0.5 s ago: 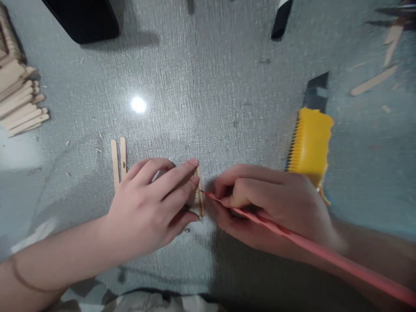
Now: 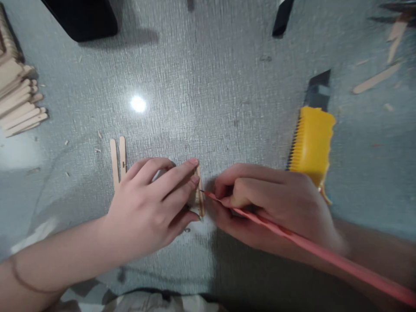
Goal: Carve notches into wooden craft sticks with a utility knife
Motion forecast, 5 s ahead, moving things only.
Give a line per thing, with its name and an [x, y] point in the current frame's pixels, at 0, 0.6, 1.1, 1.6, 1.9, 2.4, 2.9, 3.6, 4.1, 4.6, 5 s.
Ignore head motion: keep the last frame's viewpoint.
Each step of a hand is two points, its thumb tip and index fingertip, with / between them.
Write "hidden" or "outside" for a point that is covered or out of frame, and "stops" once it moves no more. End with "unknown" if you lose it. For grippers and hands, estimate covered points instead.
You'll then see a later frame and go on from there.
pink pencil with orange spots: [306, 244] [304, 243] [302, 232] [302, 232] [303, 234] [302, 233] [302, 232] [300, 232] [302, 232] [301, 225] [299, 234]
right hand: [215, 198]/[239, 216] [215, 198]/[241, 217] [218, 195]/[228, 212] [217, 196]/[234, 213] [217, 196]/[235, 215] [217, 197]/[237, 214] [217, 195]/[237, 212] [216, 195]/[236, 214] [218, 195]/[238, 214] [224, 192]/[236, 210] [223, 201]/[226, 215]

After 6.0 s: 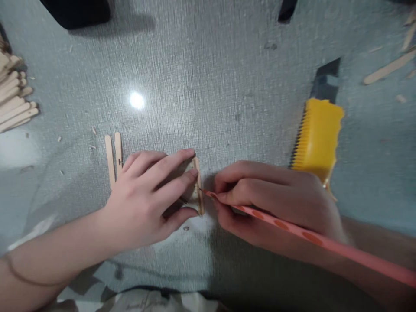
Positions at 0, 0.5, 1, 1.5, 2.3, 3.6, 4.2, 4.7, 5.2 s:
pink pencil with orange spots: [306, 235] [309, 236] [307, 236] [306, 235] [306, 236] [305, 226] stops
right hand: [220, 197]/[228, 214] [220, 197]/[227, 213] [218, 196]/[225, 212] [220, 195]/[227, 211] [220, 195]/[229, 213] [218, 191]/[230, 209] [215, 191]/[227, 210] stops

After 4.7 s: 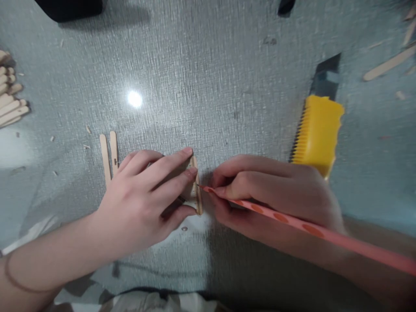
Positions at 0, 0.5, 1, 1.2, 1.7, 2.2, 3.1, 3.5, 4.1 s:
pink pencil with orange spots: [303, 225] [304, 225] [308, 223] [308, 225] [308, 226] [316, 226] [265, 258] [308, 258] [250, 225]
transparent triangle ruler: [186, 190] [186, 190] [186, 190] [186, 190] [185, 191] [184, 191] [196, 212] [199, 195] [197, 198]
wooden craft stick: [198, 185] [198, 185] [197, 186] [197, 185] [197, 186] [197, 187] [184, 164] [187, 174] [193, 185]
left hand: [196, 210]/[195, 174] [195, 208]/[197, 174] [196, 210]/[195, 176] [196, 210]/[194, 176] [199, 217]/[192, 177] [198, 217]/[197, 167] [198, 214]/[183, 204] [183, 194]/[186, 158] [189, 206]/[197, 179]
right hand: [212, 190]/[225, 208] [212, 189]/[226, 207] [219, 194]/[233, 213] [219, 192]/[228, 212] [222, 196]/[234, 214] [225, 196]/[240, 215] [224, 217]/[211, 218] [248, 206]/[213, 203] [218, 194]/[211, 193]

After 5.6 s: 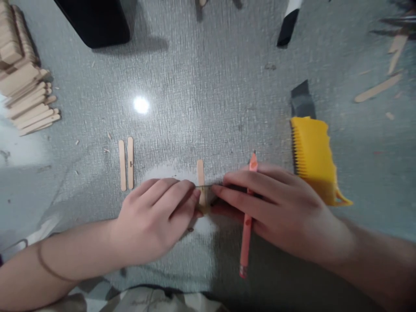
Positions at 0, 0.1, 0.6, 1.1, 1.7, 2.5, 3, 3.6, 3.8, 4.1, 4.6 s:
pink pencil with orange spots: [248, 218] [248, 218] [246, 218] [245, 218] [251, 225] [309, 210] [308, 206] [301, 214] stops
left hand: [198, 209]/[199, 196] [197, 208]/[198, 196] [197, 211]/[195, 199] [196, 207]/[201, 194] [198, 207]/[202, 196] [207, 214]/[202, 196] [205, 213]/[204, 195] stops
right hand: [224, 196]/[216, 194] [225, 196]/[216, 194] [220, 196]/[217, 196] [220, 197]/[217, 195] [218, 200]/[219, 196] [244, 179]/[233, 201] [227, 191]/[238, 199] [226, 195]/[233, 204] [225, 194]/[238, 205] stops

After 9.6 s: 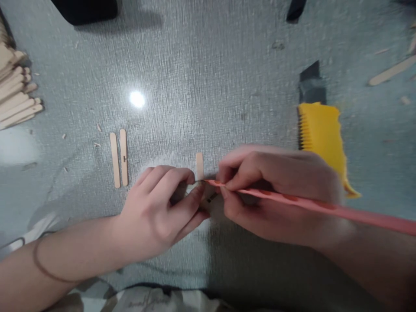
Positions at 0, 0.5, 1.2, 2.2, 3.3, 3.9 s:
pink pencil with orange spots: [307, 204] [306, 206] [309, 217] stops
left hand: [203, 206]/[201, 189] [203, 205]/[201, 190] [209, 221]/[205, 195] [208, 222]/[199, 198] stops
right hand: [226, 185]/[239, 196] [226, 185]/[242, 198] [231, 192]/[243, 207] stops

